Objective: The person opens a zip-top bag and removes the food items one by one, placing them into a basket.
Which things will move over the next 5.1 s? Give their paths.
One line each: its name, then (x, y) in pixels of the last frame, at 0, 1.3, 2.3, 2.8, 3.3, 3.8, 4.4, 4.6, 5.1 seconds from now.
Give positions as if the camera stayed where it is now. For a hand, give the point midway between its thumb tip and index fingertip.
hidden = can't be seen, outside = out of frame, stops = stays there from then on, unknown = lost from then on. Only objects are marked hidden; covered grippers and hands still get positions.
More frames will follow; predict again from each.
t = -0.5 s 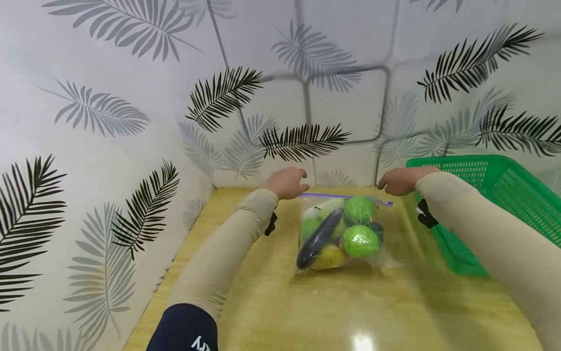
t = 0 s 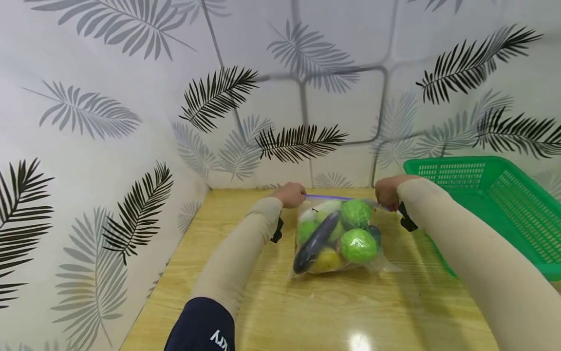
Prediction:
clear zip-top bag with purple seal: (340, 236) (341, 229) (354, 249) (351, 246) (350, 242) (350, 241) (348, 240) (351, 242) (348, 245)
white radish with green leaves: (325, 208) (320, 201) hidden hidden (333, 213) (331, 214) (332, 216) stops
orange fruit: hidden (348, 209) (354, 220) (357, 225) (357, 226) (357, 227) (360, 230) (362, 230) hidden
large bumpy green guava: (356, 214) (359, 239) (368, 250) (367, 250) (367, 252) (368, 253) (369, 252) (371, 254) (374, 258)
yellow-green pear: hidden (325, 223) (331, 231) (335, 235) (335, 235) (336, 236) (339, 236) (340, 237) (343, 238)
small wrinkled green cabbage: (308, 232) (302, 238) (307, 245) (309, 249) (309, 245) (309, 245) (310, 245) (312, 246) (315, 248)
dark avocado: (374, 235) (377, 247) hidden hidden hidden hidden hidden hidden hidden
left hand: (306, 193) (291, 183) (407, 199) (380, 197) (329, 194) (296, 191) (298, 191) (300, 191) (304, 193)
right hand: (374, 203) (393, 188) (406, 199) (410, 205) (412, 206) (417, 207) (400, 204) (382, 198) (350, 210)

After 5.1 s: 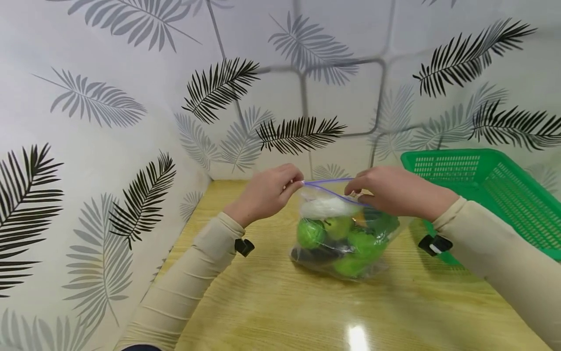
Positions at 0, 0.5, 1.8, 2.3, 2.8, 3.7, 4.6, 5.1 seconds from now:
white radish with green leaves: (330, 207) (332, 209) (468, 176) (485, 192) (510, 215) stops
orange fruit: hidden hidden (378, 217) (378, 217) (378, 217) (372, 216) (370, 215) (370, 207)
left hand: (303, 183) (309, 186) (313, 191) (316, 192) (315, 193) stops
right hand: (347, 199) (344, 205) (461, 171) unknown

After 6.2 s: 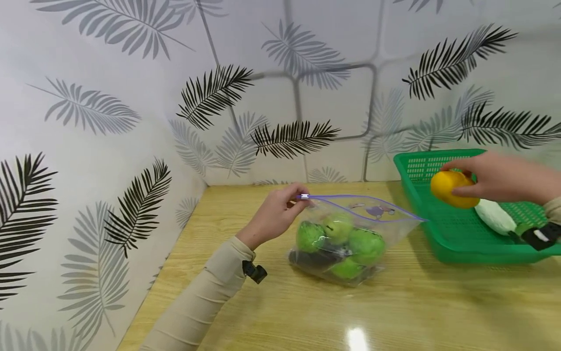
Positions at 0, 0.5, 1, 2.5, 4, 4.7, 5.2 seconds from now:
orange fruit: (454, 188) (465, 216) (459, 232) stops
large bumpy green guava: (367, 246) (367, 246) (367, 246) (364, 248) (404, 177) (459, 195) (479, 212)
right hand: (432, 181) (439, 209) unknown

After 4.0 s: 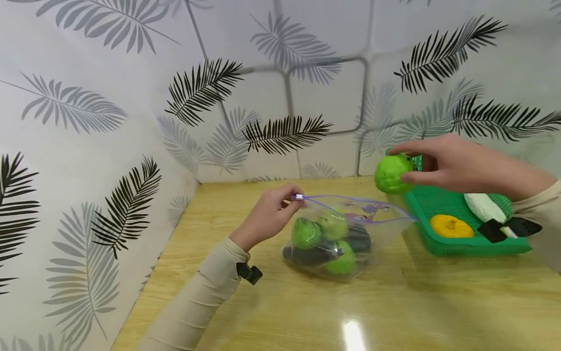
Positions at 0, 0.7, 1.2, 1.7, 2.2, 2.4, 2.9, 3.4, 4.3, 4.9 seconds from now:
large bumpy green guava: (394, 175) (450, 190) (470, 207) (492, 226) stops
yellow-green pear: (333, 224) (333, 224) (333, 224) (333, 224) (333, 224) (333, 224) (333, 224) (334, 225) (343, 215) (440, 185)
left hand: (304, 200) (304, 201) (304, 202) (304, 201) (303, 199) (304, 199) (312, 203) (317, 216) (318, 221) (320, 221)
right hand: (385, 172) (430, 184) unknown

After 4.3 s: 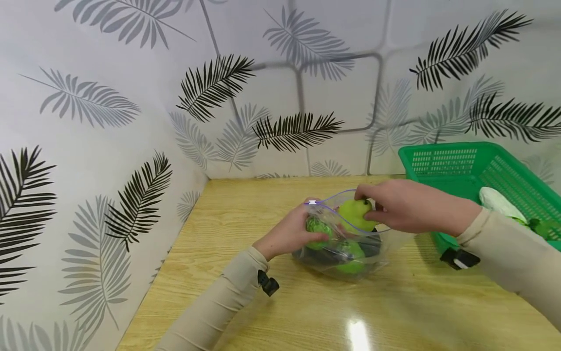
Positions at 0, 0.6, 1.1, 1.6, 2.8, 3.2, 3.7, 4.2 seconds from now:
clear zip-top bag with purple seal: (345, 237) (354, 234) (357, 235) (356, 235) (347, 237) (346, 239) (351, 234) (350, 236)
yellow-green pear: (357, 214) (462, 185) (493, 209) (475, 199) stops
right hand: (356, 210) (454, 180) (486, 201) (486, 201) (352, 216) (332, 217) (327, 227) (323, 225)

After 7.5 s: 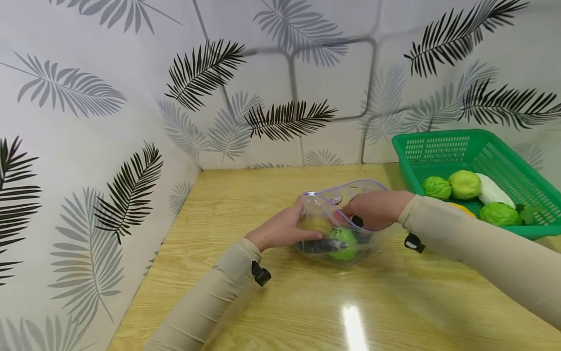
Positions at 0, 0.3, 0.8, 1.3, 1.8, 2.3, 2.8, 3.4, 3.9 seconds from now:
dark avocado: (360, 227) (359, 226) (359, 222) (368, 207) (455, 173) (466, 187) (475, 199) stops
right hand: (348, 221) (350, 221) (351, 218) (359, 204) (436, 173) unknown

